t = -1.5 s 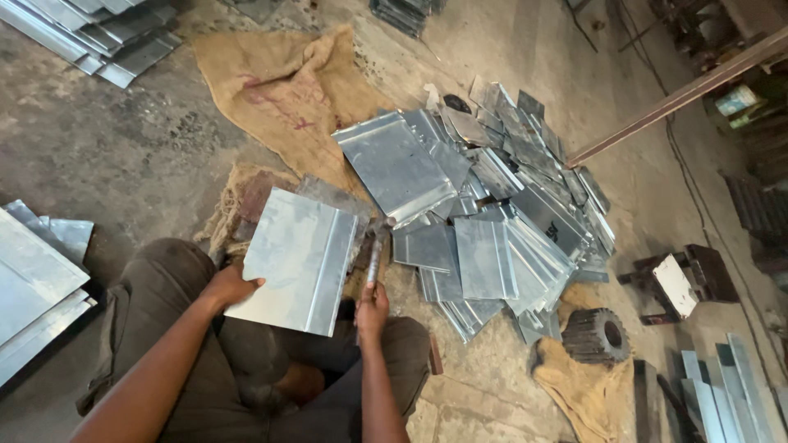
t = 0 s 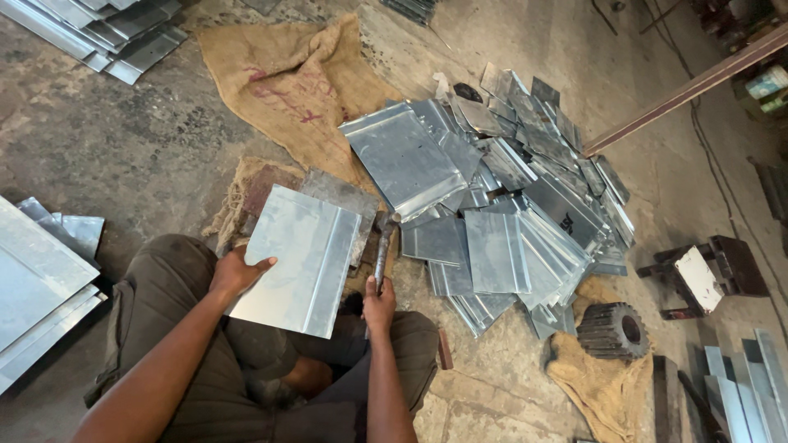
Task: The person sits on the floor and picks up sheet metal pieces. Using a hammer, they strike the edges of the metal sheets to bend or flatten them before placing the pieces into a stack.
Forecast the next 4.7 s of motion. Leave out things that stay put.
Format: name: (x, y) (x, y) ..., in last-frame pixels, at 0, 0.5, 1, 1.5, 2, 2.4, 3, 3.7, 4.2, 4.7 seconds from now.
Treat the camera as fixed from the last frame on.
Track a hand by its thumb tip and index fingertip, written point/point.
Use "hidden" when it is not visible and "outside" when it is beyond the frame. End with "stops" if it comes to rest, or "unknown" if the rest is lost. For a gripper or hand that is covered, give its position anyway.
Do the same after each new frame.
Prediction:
right hand: (371, 277)/(370, 280) (371, 279)/(387, 267) (375, 274)/(390, 257) (373, 281)/(386, 266) (367, 280)/(381, 265) (364, 280)/(377, 266) (366, 278)/(379, 262) (374, 275)/(390, 261) (371, 278)/(384, 263) (372, 282)/(384, 269)

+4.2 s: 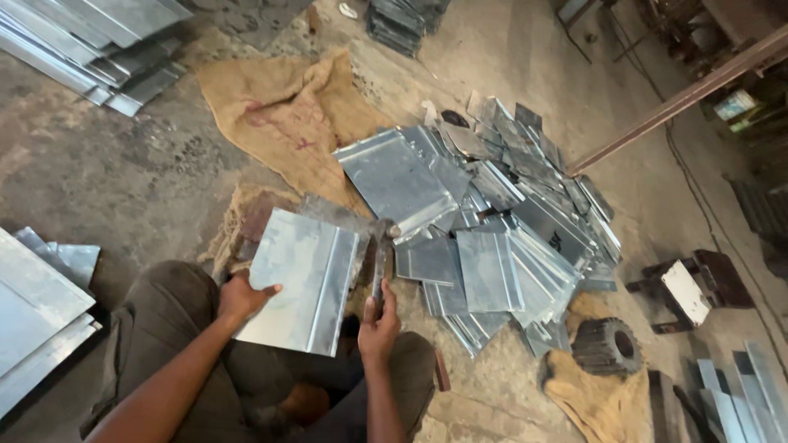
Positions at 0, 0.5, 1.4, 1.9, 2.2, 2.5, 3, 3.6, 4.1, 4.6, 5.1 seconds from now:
square metal sheet with ridged edge: (299, 282) (300, 280) (301, 280) (304, 280) (303, 282) (301, 282) (305, 246) (309, 246) (307, 249) (306, 245) (306, 241)
hammer: (379, 268) (378, 277) (373, 277) (381, 270) (386, 261) (379, 270) (371, 268) (360, 272) (361, 274) (363, 273) (368, 271)
left hand: (279, 287)/(260, 275) (279, 287)/(261, 275) (280, 287)/(260, 273) (283, 287)/(260, 278) (283, 290)/(257, 281) (281, 288)/(256, 272) (288, 256)/(268, 249) (288, 258)/(260, 249) (287, 282)/(268, 266) (285, 277)/(266, 264) (285, 273)/(266, 261)
right hand: (370, 299)/(383, 283) (371, 302)/(383, 290) (367, 300)/(377, 287) (373, 300)/(385, 286) (375, 293)/(388, 278) (371, 292)/(384, 280) (365, 298)/(377, 284) stops

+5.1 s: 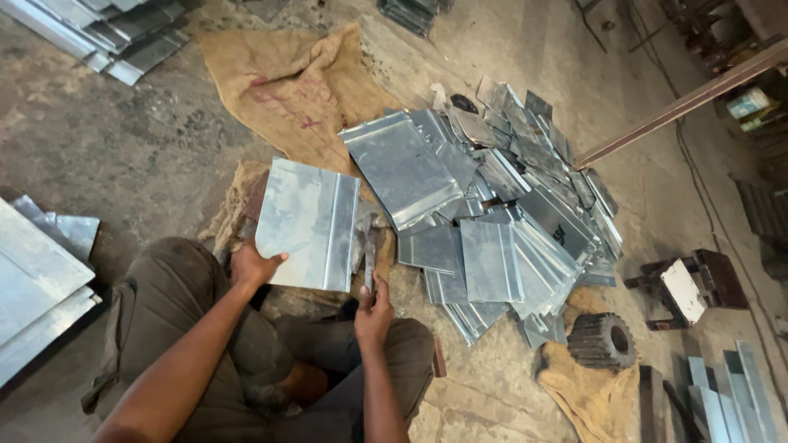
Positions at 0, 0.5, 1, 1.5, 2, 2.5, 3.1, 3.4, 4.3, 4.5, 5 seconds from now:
square metal sheet with ridged edge: (307, 224) (308, 224) (308, 223) (304, 212) (310, 209) (310, 210) (309, 208) (309, 204) (306, 200) (305, 202) (305, 195)
hammer: (371, 258) (364, 260) (367, 260) (361, 258) (387, 254) (382, 257) (375, 266) (364, 267) (360, 270) (382, 272) (365, 272)
left hand: (285, 256)/(265, 243) (285, 255)/(265, 238) (287, 254)/(265, 240) (283, 244)/(262, 228) (289, 238)/(262, 223) (289, 240)/(260, 225) (291, 238)/(267, 227) (289, 232)/(264, 221) (288, 230)/(256, 220) (284, 232)/(248, 213) (287, 224)/(248, 205)
right hand: (365, 286)/(374, 273) (362, 287)/(372, 274) (363, 288)/(373, 274) (359, 284)/(369, 271) (375, 294)/(389, 279) (374, 296)/(386, 279) (369, 296)/(380, 283) (360, 297)/(369, 283) (356, 298)/(366, 284) (375, 303)/(385, 288) (360, 301)/(370, 287)

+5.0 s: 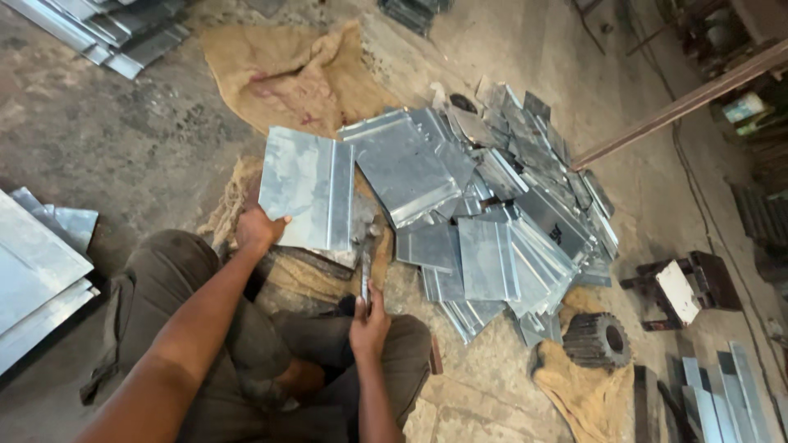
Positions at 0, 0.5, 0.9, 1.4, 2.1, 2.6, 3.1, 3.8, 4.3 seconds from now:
square metal sheet with ridged edge: (307, 190) (310, 181) (305, 177) (304, 184) (309, 230) (309, 235) (309, 235) (307, 244) (306, 246)
hammer: (366, 267) (381, 260) (374, 256) (385, 264) (365, 266) (370, 267) (364, 266) (366, 273) (374, 272)
left hand: (288, 218)/(250, 198) (290, 208)/(258, 185) (288, 207)/(261, 180) (287, 215)/(260, 190) (285, 260)/(266, 249) (283, 252)/(266, 243) (284, 248)/(268, 237) (281, 255)/(267, 241) (273, 246)/(262, 248)
right hand: (361, 295)/(371, 281) (369, 298)/(383, 282) (366, 297)/(378, 280) (373, 300)/(386, 286) (361, 301)/(372, 283) (365, 299)/(376, 282) (359, 297)/(371, 279) (361, 302)/(373, 286) (367, 302)/(380, 288)

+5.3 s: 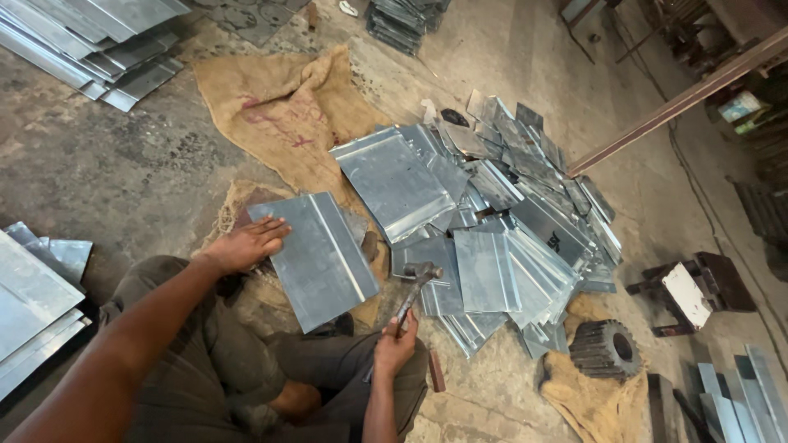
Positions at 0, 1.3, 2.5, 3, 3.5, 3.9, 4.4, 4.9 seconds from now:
square metal sheet with ridged edge: (314, 258) (305, 258) (301, 289) (304, 286) stops
hammer: (409, 302) (381, 287) (409, 250) (367, 235) (389, 274) (371, 275) (381, 263) (376, 269)
left hand: (275, 249)/(287, 231) (285, 274)/(264, 269) (276, 295)/(260, 294) (280, 293)/(259, 298) (275, 290)/(251, 294) (274, 288)/(253, 290) stops
right hand: (394, 319)/(408, 311) (373, 315)/(386, 302) (387, 284)/(403, 268) (355, 261)/(373, 240) (378, 294)/(397, 281) (366, 298)/(380, 282) (369, 287)/(390, 272) (369, 292)/(386, 275)

